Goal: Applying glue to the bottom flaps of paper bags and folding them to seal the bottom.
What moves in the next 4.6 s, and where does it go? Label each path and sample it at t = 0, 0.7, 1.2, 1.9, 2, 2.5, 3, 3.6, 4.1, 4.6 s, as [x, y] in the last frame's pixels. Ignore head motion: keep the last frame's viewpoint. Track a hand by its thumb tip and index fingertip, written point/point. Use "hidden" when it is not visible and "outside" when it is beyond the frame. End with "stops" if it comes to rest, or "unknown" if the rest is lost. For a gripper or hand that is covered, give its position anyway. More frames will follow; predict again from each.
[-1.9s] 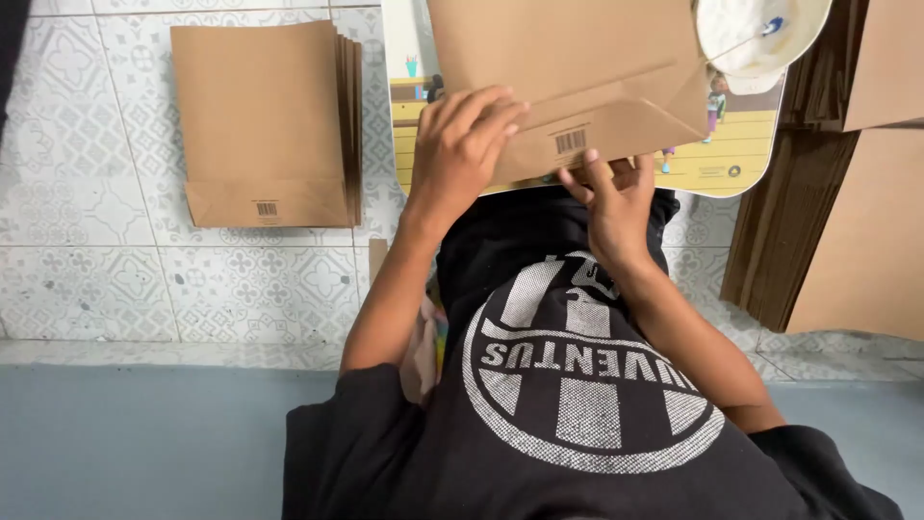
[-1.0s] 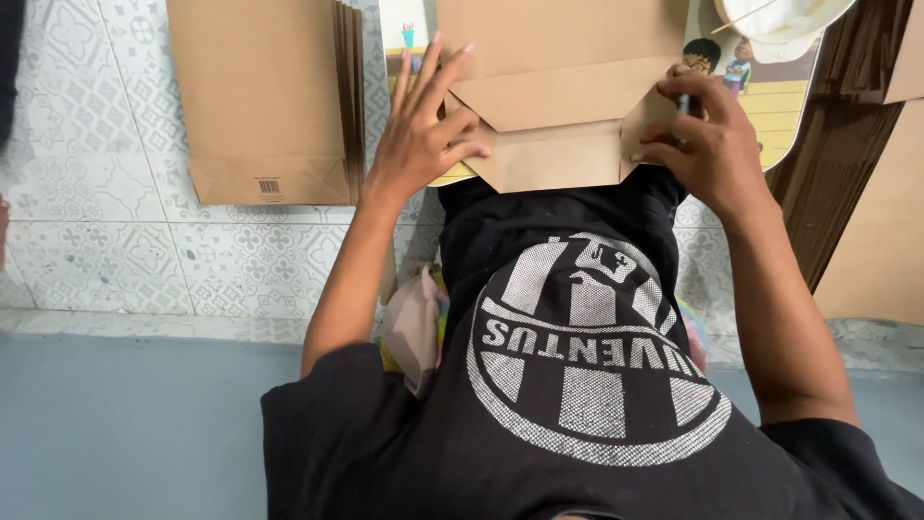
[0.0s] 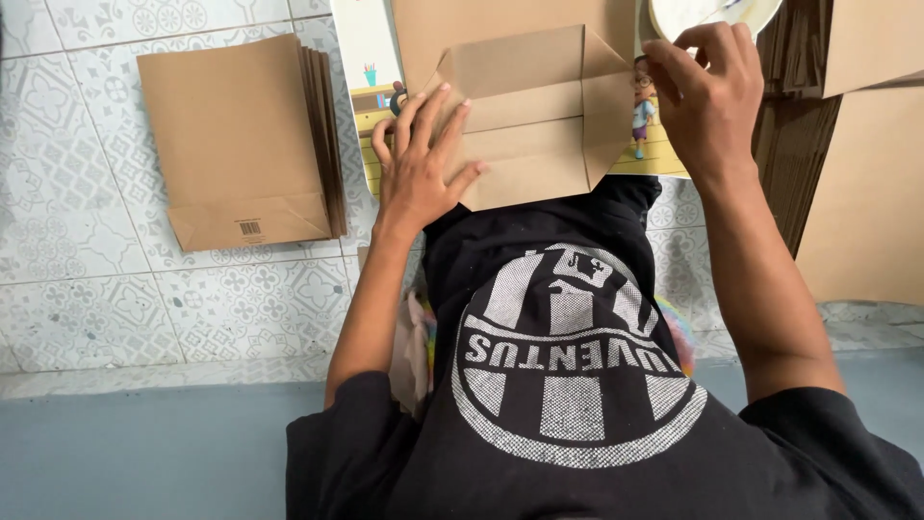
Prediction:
brown paper bag: [517, 87] [516, 82] [520, 82] [521, 87] [521, 88] [521, 87] [522, 89] [523, 89] [526, 87] [519, 66]
blue-tipped glue applicator stick: [735, 25] [820, 19] [780, 35] [649, 82] [648, 81] [634, 64] [631, 46] [636, 61] [632, 49] [469, 80]
left hand: [491, 163]/[466, 101] [476, 140]/[452, 94] [463, 135]/[447, 86] [459, 129]/[445, 83] [456, 128]/[444, 84] [434, 122]/[441, 85] [439, 124]/[439, 81] [439, 124]/[429, 81] [449, 122]/[426, 89] [468, 120]/[428, 94]
right hand: [654, 51]/[650, 43] [808, 29]/[821, 22] [822, 66]/[823, 56] [685, 100]/[683, 95] [682, 95]/[679, 93] [668, 85]/[668, 80] [664, 60]/[661, 57] [671, 75]/[665, 76] [687, 73]/[673, 75] [501, 81]/[494, 78]

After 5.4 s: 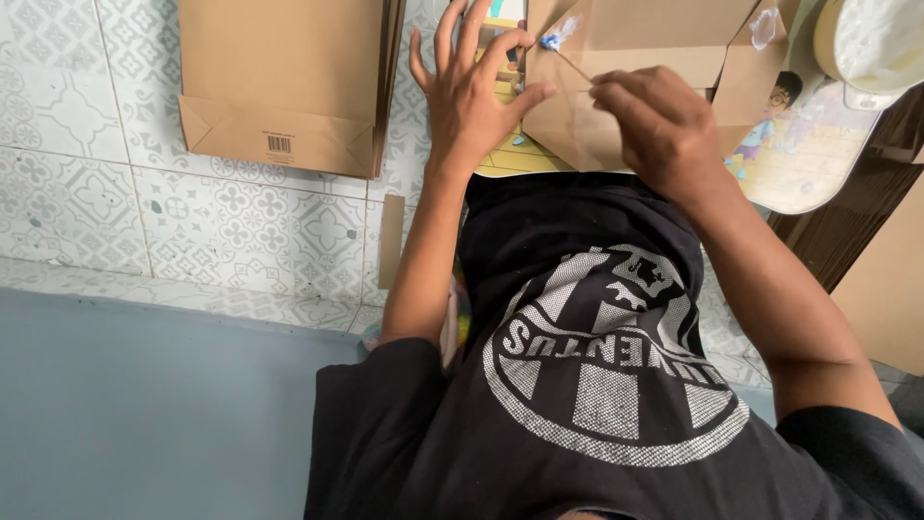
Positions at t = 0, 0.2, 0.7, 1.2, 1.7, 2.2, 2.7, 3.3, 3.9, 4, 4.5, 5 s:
brown paper bag: [647, 46] [636, 50] [619, 52] [651, 41] [656, 69] [619, 59] [626, 58] [625, 60] [623, 61] [622, 59] [621, 60] [641, 56]
blue-tipped glue applicator stick: [573, 65] [610, 26] [594, 37] [583, 56] [761, 87] [795, 72] [772, 27] [766, 67] [795, 76] [787, 76] [791, 86] [849, 65]
left hand: [572, 97]/[529, 51] [570, 95]/[530, 50] [572, 96]/[529, 52] [571, 100]/[528, 49] [560, 90]/[602, 80] [648, 132]/[699, 71] [649, 129]/[689, 77] [648, 130]/[695, 77] [646, 129]/[693, 78] [645, 128]/[692, 77] [644, 130]/[689, 79] [652, 109]/[691, 93]
right hand: [608, 97]/[594, 90] [651, 46]/[648, 45] [639, 51]/[629, 53] [627, 82]/[613, 76] [826, 116]/[822, 116] [825, 109]/[833, 96] [797, 58]/[798, 48] [790, 108]/[795, 98] [822, 117]/[825, 105] [811, 115]/[815, 102] [817, 126]/[821, 116] [893, 107]/[893, 102]

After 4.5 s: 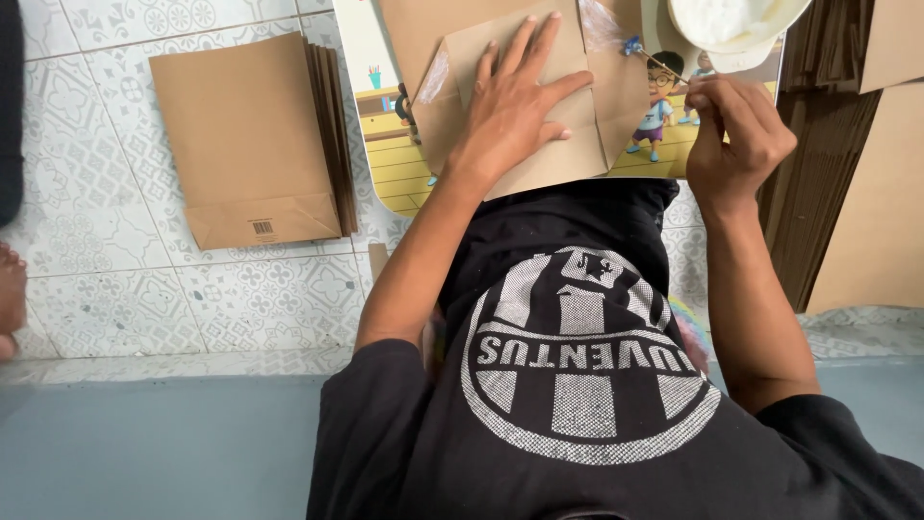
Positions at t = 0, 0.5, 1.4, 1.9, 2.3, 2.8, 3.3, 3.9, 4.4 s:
brown paper bag: [518, 77] [523, 72] [516, 56] [505, 60] [507, 57] [510, 58] [508, 59] [515, 56] [517, 62]
blue-tipped glue applicator stick: [661, 65] [699, 35] [451, 86] [449, 87] [445, 77] [452, 32] [421, 111] [457, 81] [437, 114]
left hand: [562, 133]/[586, 77] [552, 116]/[578, 93] [457, 130]/[420, 76] [452, 130]/[414, 81] [454, 132]/[417, 84] [453, 133]/[417, 85] [453, 134]/[412, 80] stops
right hand: [703, 95]/[697, 87] [757, 62]/[751, 59] [490, 90]/[481, 85] [494, 103]/[474, 104] [490, 69]/[474, 71] [498, 31]/[480, 34] [477, 127]/[443, 124] [504, 84]/[486, 87] [491, 133]/[460, 128]

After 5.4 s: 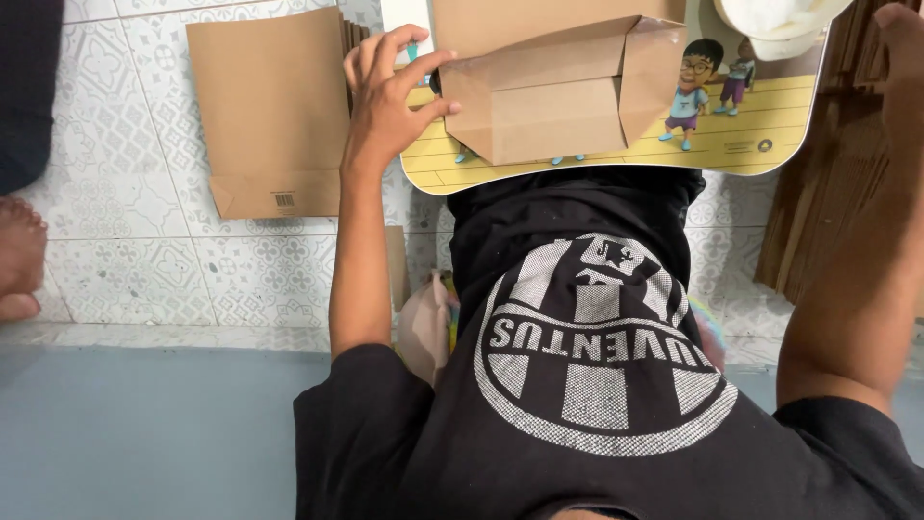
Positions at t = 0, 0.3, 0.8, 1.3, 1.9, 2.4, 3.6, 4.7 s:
brown paper bag: [559, 61] [550, 65] [534, 73] [533, 74] [534, 71] [533, 78] [531, 69] [541, 81]
left hand: [459, 111]/[453, 60] [449, 101]/[469, 72] [469, 117]/[478, 84] [477, 110]/[490, 78] [476, 122]/[489, 84] [484, 121]/[485, 87] [482, 119]/[483, 88] [473, 120]/[449, 71]

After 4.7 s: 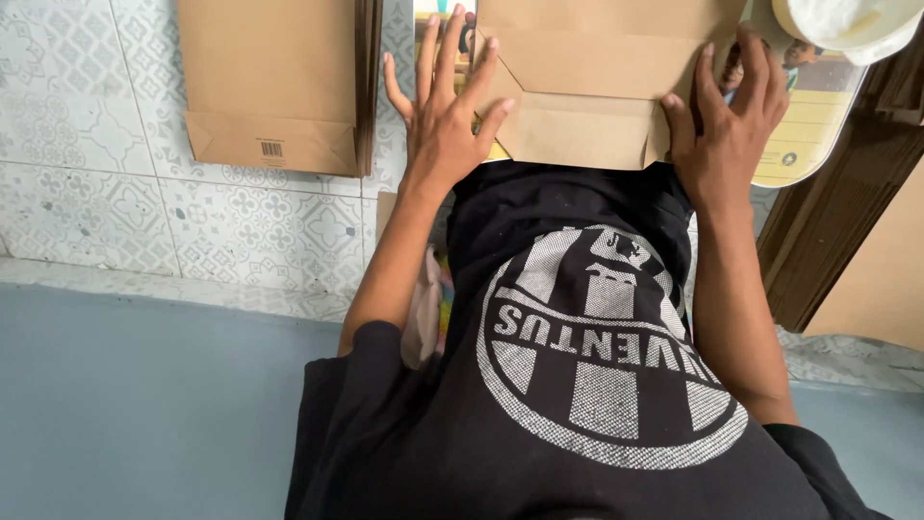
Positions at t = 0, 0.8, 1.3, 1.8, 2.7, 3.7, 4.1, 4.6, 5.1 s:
brown paper bag: [595, 65] [597, 70] [595, 65] [593, 58] outside outside [580, 4] [581, 7] [575, 19]
blue-tipped glue applicator stick: hidden hidden hidden hidden outside hidden hidden hidden [870, 23]
left hand: [515, 98]/[499, 41] [513, 96]/[520, 90] [529, 95]/[530, 59] [528, 85]/[523, 56] [535, 25]/outside [536, 78]/[523, 17] [536, 79]/[524, 20] [536, 84]/[525, 24] [539, 91]/[525, 26]
right hand: [657, 91]/[695, 51] [663, 89]/[687, 73] [656, 77]/[665, 78] [531, 33]/outside [923, 54]/[913, 46] unknown

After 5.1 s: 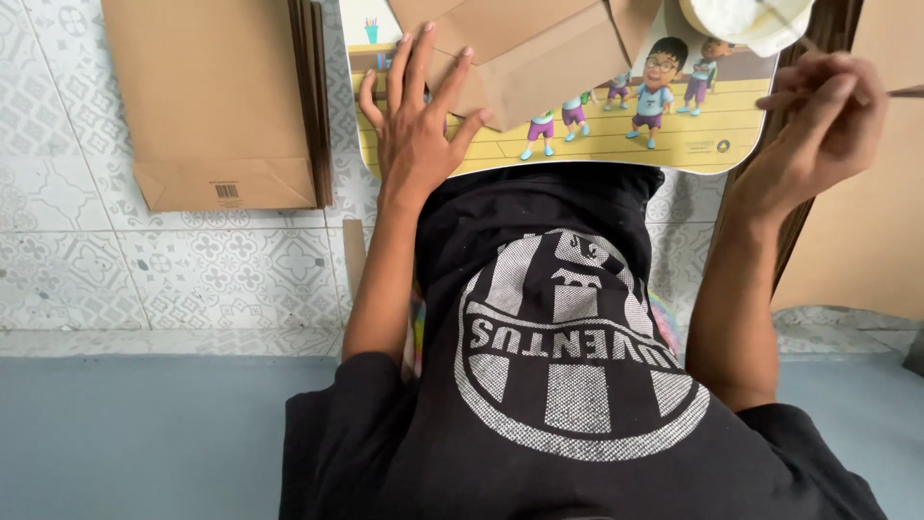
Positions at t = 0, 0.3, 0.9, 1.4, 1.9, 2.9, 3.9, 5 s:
blue-tipped glue applicator stick: [787, 25] [557, 128] [533, 135] [537, 131] [534, 138] [528, 143] [627, 91] [515, 137]
right hand: [839, 77]/[827, 61] [588, 164]/[585, 158] [562, 175]/[556, 164] [564, 175]/[559, 163] [562, 181]/[558, 170] [564, 181]/[558, 171] [636, 139]/[628, 131] [547, 171]/[543, 160]

